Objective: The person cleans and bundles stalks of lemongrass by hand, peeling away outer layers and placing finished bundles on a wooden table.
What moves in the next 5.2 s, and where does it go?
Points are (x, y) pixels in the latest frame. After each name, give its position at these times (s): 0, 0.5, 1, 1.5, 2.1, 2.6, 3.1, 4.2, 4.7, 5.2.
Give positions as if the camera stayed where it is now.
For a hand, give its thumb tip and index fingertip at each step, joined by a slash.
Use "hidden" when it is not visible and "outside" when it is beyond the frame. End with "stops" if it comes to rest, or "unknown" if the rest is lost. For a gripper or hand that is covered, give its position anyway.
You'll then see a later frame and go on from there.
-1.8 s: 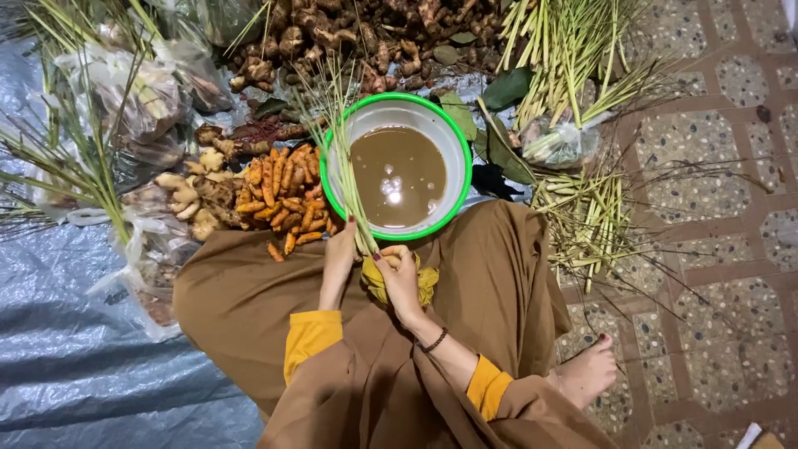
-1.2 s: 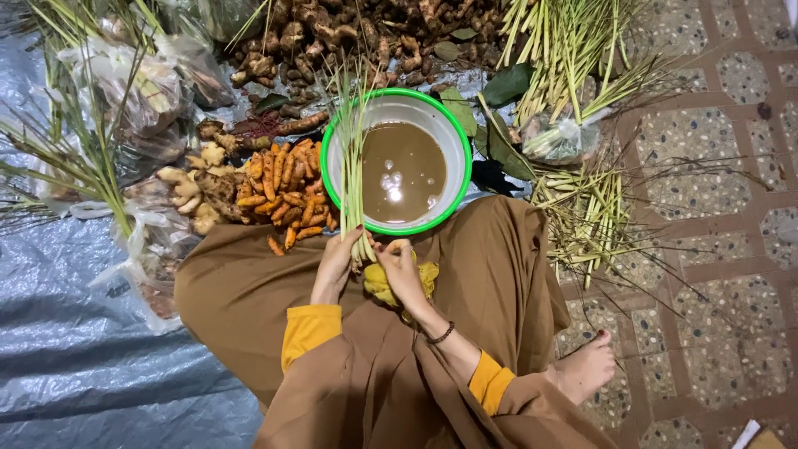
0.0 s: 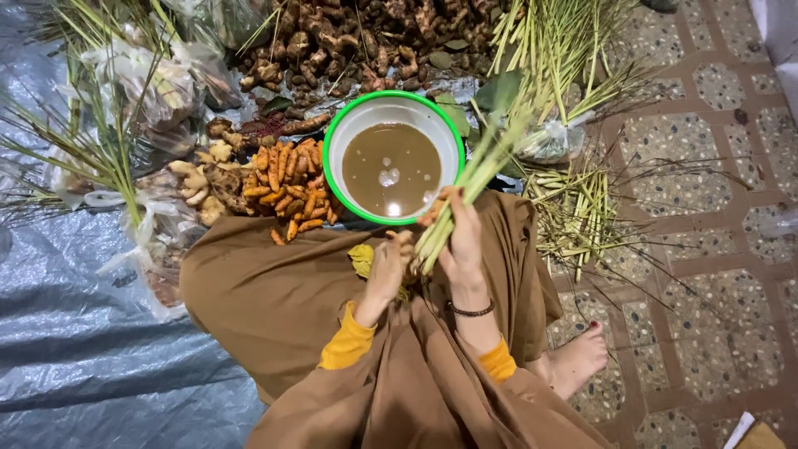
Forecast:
thick bunch of lemongrass stalks: (480, 175) (511, 182) (517, 173) (525, 172) (514, 158) (513, 158) (522, 154) (418, 168) (332, 170) (324, 175)
left hand: (387, 233)/(419, 252) (359, 222)/(398, 221) (394, 222)/(406, 223) (240, 138)/(246, 137) (264, 141)/(260, 148) (258, 140)/(255, 149) (347, 143)/(353, 153) (439, 241)/(443, 240) (444, 222)/(439, 231) (406, 211)/(411, 233)
right hand: (457, 190)/(442, 198) (427, 228)/(424, 218) (459, 199)/(453, 216) (472, 196)/(472, 195) (459, 196)/(460, 196) (457, 198)/(459, 196) (461, 184)/(457, 192) (453, 183)/(410, 203) (497, 210)/(471, 195) (436, 219)/(437, 223)

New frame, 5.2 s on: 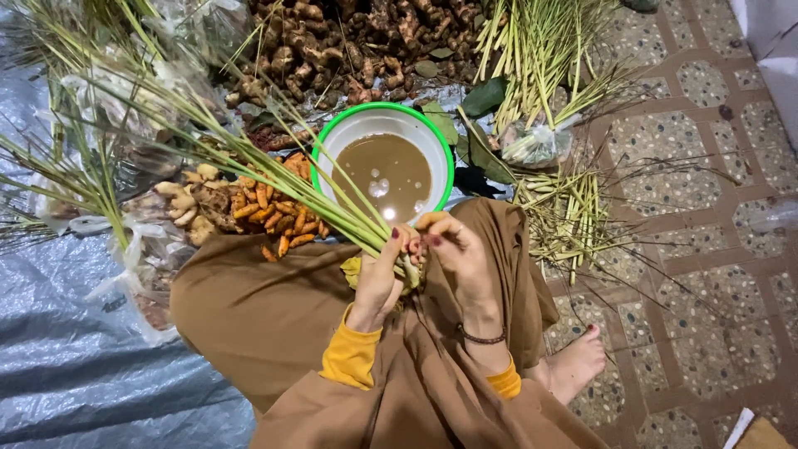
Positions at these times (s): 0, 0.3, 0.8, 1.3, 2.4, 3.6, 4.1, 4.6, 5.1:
thick bunch of lemongrass stalks: (312, 197) (324, 184) (411, 157) (314, 181) (287, 218) (290, 249) (298, 223) (303, 222) (314, 202)
left hand: (397, 230)/(402, 252) (408, 231)/(414, 250) (434, 245)/(434, 246) (402, 230)/(403, 248) (349, 227)/(365, 261) (353, 246)/(357, 280) (375, 255)/(378, 273) (382, 261)/(376, 286) (426, 251)/(443, 227)
right hand: (426, 239)/(428, 242) (447, 235)/(434, 230) (411, 233)/(420, 224) (425, 229)/(448, 187) (432, 246)/(442, 213) (377, 296)/(391, 246) (387, 299)/(411, 272) (439, 293)/(414, 244) (449, 252)/(469, 223)

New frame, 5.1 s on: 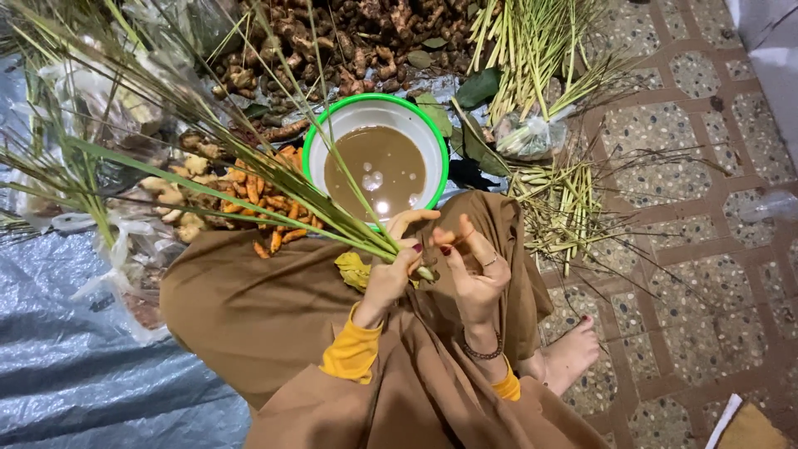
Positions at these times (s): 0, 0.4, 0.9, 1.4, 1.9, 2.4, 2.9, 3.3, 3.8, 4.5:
thick bunch of lemongrass stalks: (305, 197) (305, 312) (313, 320) (287, 287) (293, 250) (316, 223) (328, 214) (343, 205) (314, 191) (286, 121)
small red rubber band: hidden hidden hidden hidden hidden (386, 265) (413, 267) (400, 269) (394, 254) hidden
left hand: (421, 247)/(438, 222) (415, 253)/(412, 263) (400, 261)/(402, 271) (365, 252)/(376, 269) (353, 239)/(369, 263) (365, 236)/(373, 238) (401, 238)/(397, 242) (400, 235)/(402, 249) (382, 221)/(388, 229) (363, 178)/(357, 191)
right hand: (444, 247)/(464, 217) (440, 243)/(455, 210) (419, 231)/(410, 219) (405, 232)/(394, 211) (411, 227)/(398, 209) (426, 248)/(426, 213) (438, 248)/(430, 214) (409, 250)/(402, 232) (420, 252)/(410, 230) (437, 201)/(424, 174)

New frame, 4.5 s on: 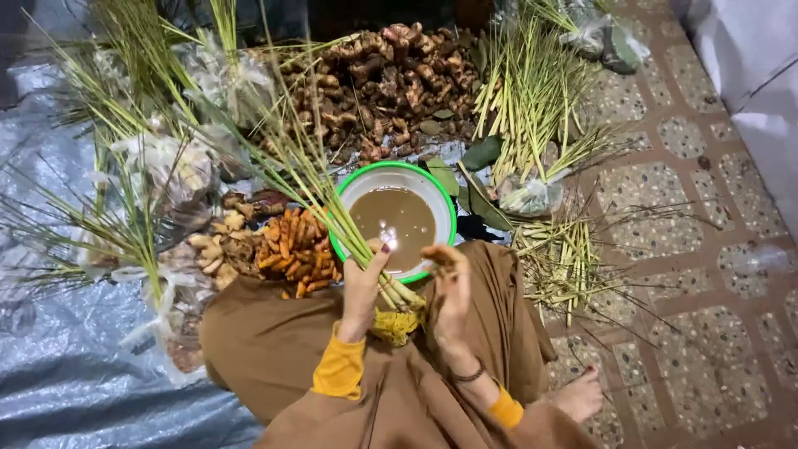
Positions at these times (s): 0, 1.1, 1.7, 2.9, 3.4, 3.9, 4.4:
thick bunch of lemongrass stalks: (327, 210) (339, 106) outside outside outside hidden hidden
left hand: (384, 247)/(379, 257) (360, 191)/(356, 171) outside (376, 39)/(381, 18) (394, 87)/(404, 74) (399, 283)/(420, 284) (427, 326)/(437, 324)
right hand: (447, 270)/(436, 243) (374, 221)/(366, 206) outside outside outside (481, 204)/(474, 190) (440, 279)/(431, 272)

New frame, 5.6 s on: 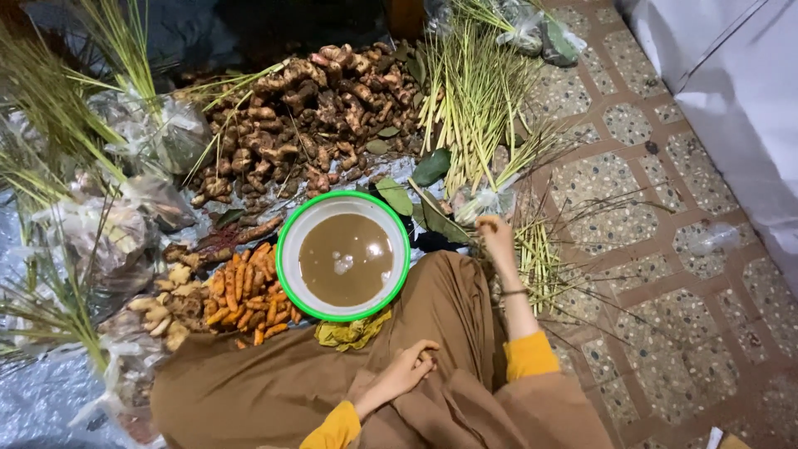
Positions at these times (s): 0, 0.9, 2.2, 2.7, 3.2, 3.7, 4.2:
few thin lemongrass stalks: hidden hidden hidden hidden hidden (460, 88) (479, 92)
left hand: (429, 360)/(439, 349) (457, 304)/(463, 302) (467, 308)/(465, 301) (465, 313)/(467, 298) (462, 340)/(465, 343) (468, 359)/(470, 347) (470, 329)/(468, 299)
right hand: (482, 227)/(474, 221) (464, 150)/(475, 136) (454, 159)/(451, 144) (434, 165)/(434, 141) (439, 141)/(451, 143) (455, 127)/(456, 130) (487, 118)/(479, 118)

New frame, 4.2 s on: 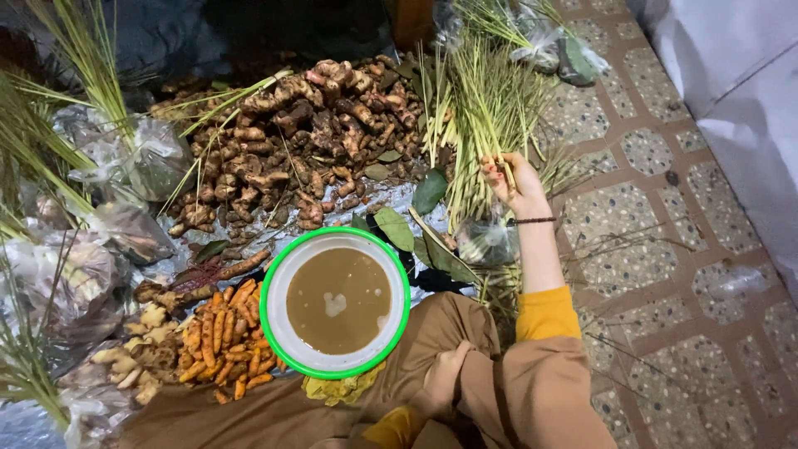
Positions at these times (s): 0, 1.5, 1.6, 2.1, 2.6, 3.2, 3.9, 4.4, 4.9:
few thin lemongrass stalks: (491, 127) (376, 301) (378, 321) (374, 322) (390, 339) (356, 338) (377, 365) (365, 346) (360, 353)
left hand: (472, 394)/(471, 357) (404, 372)/(416, 362) (396, 372)/(407, 359) (382, 378)/(394, 357) (388, 405)/(395, 411) (381, 409)/(382, 403) (390, 445)/(386, 447) (394, 414)/(394, 403) (391, 409)/(394, 409)
right hand: (499, 157)/(489, 155) (423, 412)/(419, 400) (414, 411)/(417, 407) (405, 407)/(400, 397) (407, 402)/(406, 393) (397, 419)/(406, 404) (438, 363)/(436, 354) (396, 398)/(402, 391) (398, 395)/(409, 391)

